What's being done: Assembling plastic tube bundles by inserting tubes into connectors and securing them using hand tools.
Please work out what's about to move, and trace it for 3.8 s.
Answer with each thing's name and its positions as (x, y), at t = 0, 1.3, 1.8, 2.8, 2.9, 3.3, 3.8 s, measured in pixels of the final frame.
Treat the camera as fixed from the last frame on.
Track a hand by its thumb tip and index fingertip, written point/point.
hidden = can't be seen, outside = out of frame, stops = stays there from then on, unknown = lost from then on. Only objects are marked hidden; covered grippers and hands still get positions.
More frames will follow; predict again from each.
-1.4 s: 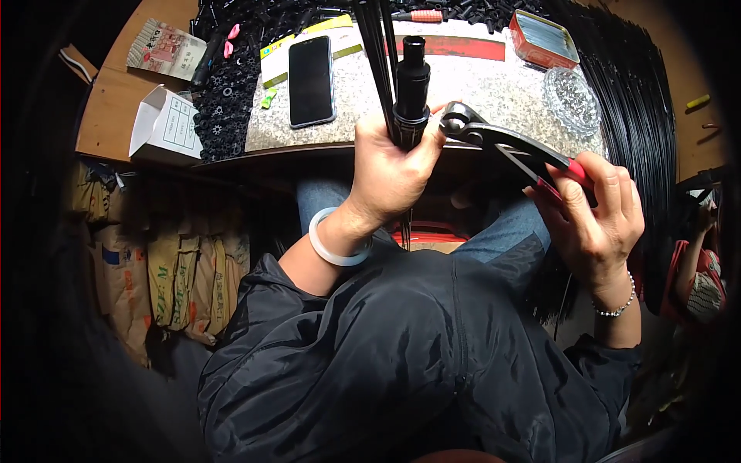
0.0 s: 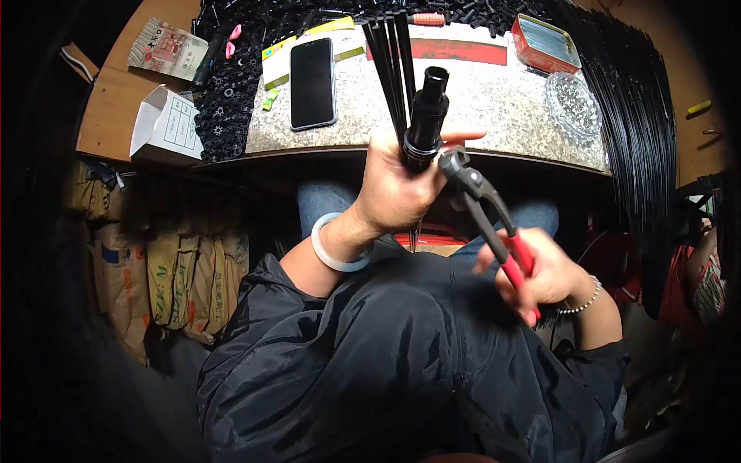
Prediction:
red-handled pincers: (489, 220) (557, 93) (584, 83) (441, 273) (439, 273) (439, 272) (477, 267)
bundle of black ribs with tubular connector: (415, 127) (381, 127) (418, 118) (432, 146) (429, 145) (429, 147) (426, 137)
left hand: (449, 151)/(477, 136) (432, 135)/(446, 116) (458, 135)/(477, 120) (477, 173)/(487, 144) (481, 180)/(484, 143) (490, 189)/(483, 141) (487, 173)/(488, 130)
right hand: (507, 291)/(488, 251) (577, 114)/(585, 112) (589, 101)/(587, 99) (464, 193)/(484, 171) (455, 196)/(477, 173) (451, 191)/(475, 173) (454, 182)/(475, 151)

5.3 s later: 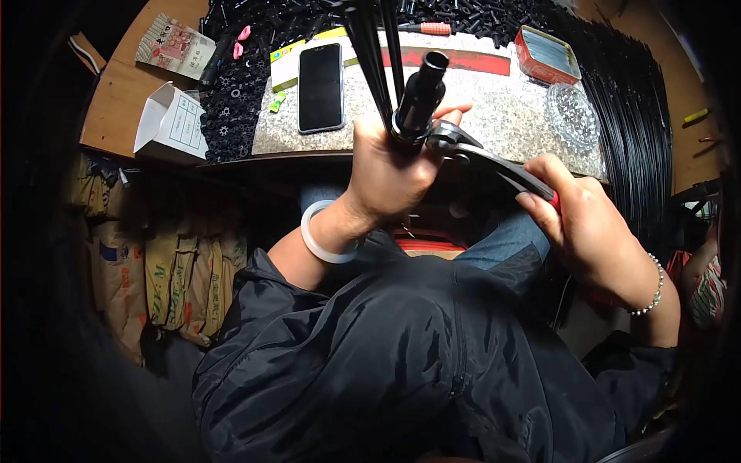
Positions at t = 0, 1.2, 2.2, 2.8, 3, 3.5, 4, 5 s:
red-handled pincers: (500, 168) (543, 146) stops
bundle of black ribs with tubular connector: (405, 113) (481, 202) (528, 202) (522, 192) (534, 194) (534, 168) (497, 162) (492, 179)
left hand: (443, 123)/(463, 103) (510, 174)/(519, 128) (132, 442)/(195, 429) (374, 366)/(341, 317) (274, 84)/(266, 78) (245, 95)/(238, 89) (351, 15)/outside (513, 138)/(530, 92)
right hand: (518, 201)/(527, 181) (443, 221)/(442, 229) (615, 186)/(584, 170) (611, 163)/(586, 158) (573, 176)/(591, 169) (533, 156)/(536, 153) (495, 155)/(495, 154) (492, 155)/(478, 141)

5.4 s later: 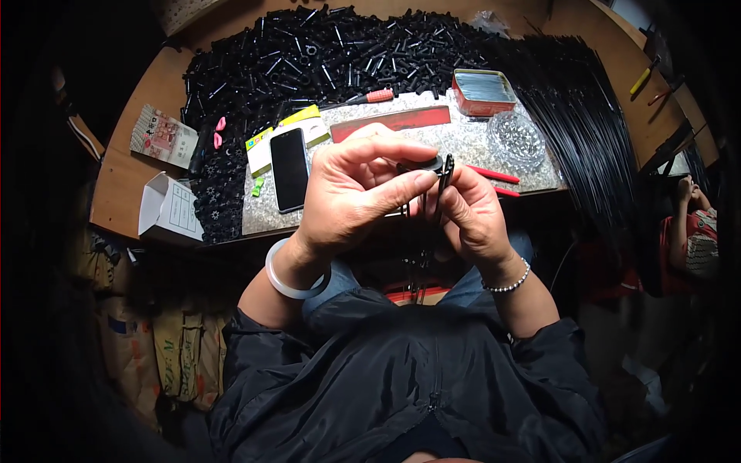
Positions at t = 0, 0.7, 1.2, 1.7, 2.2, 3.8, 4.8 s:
red-handled pincers: (484, 178) (484, 178) (484, 178) (484, 178) (484, 178) (484, 178) (448, 175)
bundle of black ribs with tubular connector: (426, 222) (427, 228) (414, 196) (407, 196) (404, 199) (382, 221) (366, 208)
round black notched cap: (435, 164) (444, 167) (405, 164) (395, 172) (397, 175) (354, 201) (365, 186)
left hand: (423, 184)/(433, 152) (429, 190)/(439, 132) (401, 175)/(410, 138) (408, 189)/(412, 156) (413, 198)/(420, 150) (400, 200)/(396, 178) (400, 168)/(412, 153)
right hand: (446, 194)/(428, 192) (446, 194)/(419, 184) (402, 192)/(412, 201) (410, 200)/(418, 186) (401, 206)/(382, 229) (410, 212)/(409, 211) (462, 183)/(473, 176)

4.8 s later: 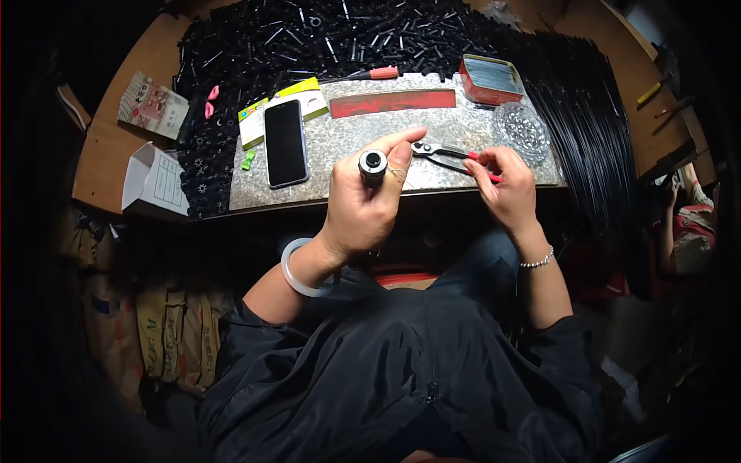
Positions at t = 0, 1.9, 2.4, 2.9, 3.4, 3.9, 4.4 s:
red-handled pincers: (455, 160) (455, 245) (452, 214) (506, 136) (514, 125) (467, 215) (422, 265)
bundle of black ribs with tubular connector: (372, 185) (385, 194) (387, 193) (363, 191) (378, 194) (407, 193) (402, 207)
round black notched cap: (373, 162) (388, 175) (388, 174) (357, 171) (376, 174) (409, 175) (405, 186)
left hand: (413, 146)/(425, 132) (423, 165)/(439, 156) (418, 162)/(433, 152) (395, 153)/(410, 142) (414, 157)/(429, 147) (441, 163)/(450, 150) (440, 186)/(449, 159)
right hand: (469, 169)/(481, 163) (482, 309)/(458, 269) (474, 249)/(452, 215) (522, 160)/(524, 157) (537, 141)/(541, 140) (478, 175)/(481, 162) (419, 204)/(432, 186)

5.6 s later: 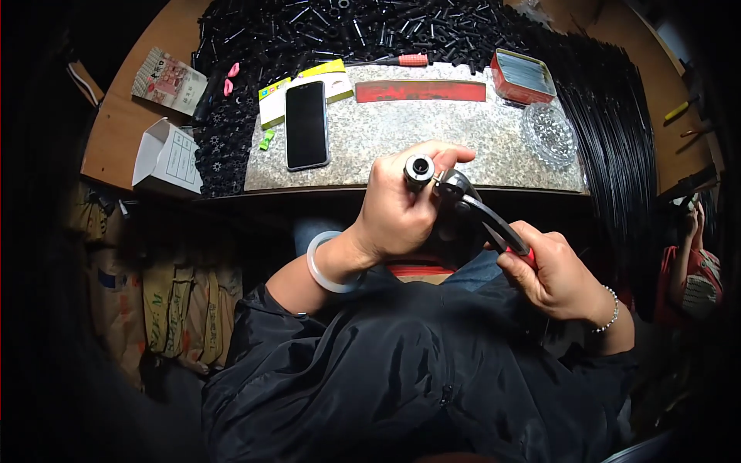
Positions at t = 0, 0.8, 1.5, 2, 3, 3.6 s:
red-handled pincers: (493, 222) (488, 218) (499, 190) (496, 150) (476, 163) (476, 163)
bundle of black ribs with tubular connector: (415, 188) (413, 176) (407, 151) (437, 194) (275, 285) hidden
round black notched cap: (419, 168) (418, 154) (408, 122) (454, 117) (264, 236) hidden
left hand: (454, 155)/(467, 156) (445, 147)/(461, 152) (449, 121)/(463, 131) (455, 213)/(455, 187) (290, 331)/(270, 321) (323, 324)/(316, 318)
right hand: (501, 261)/(491, 243) (505, 254)/(498, 243) (512, 226)/(522, 220) (510, 179)/(517, 157) (454, 201)/(449, 176) (486, 203)/(483, 175)

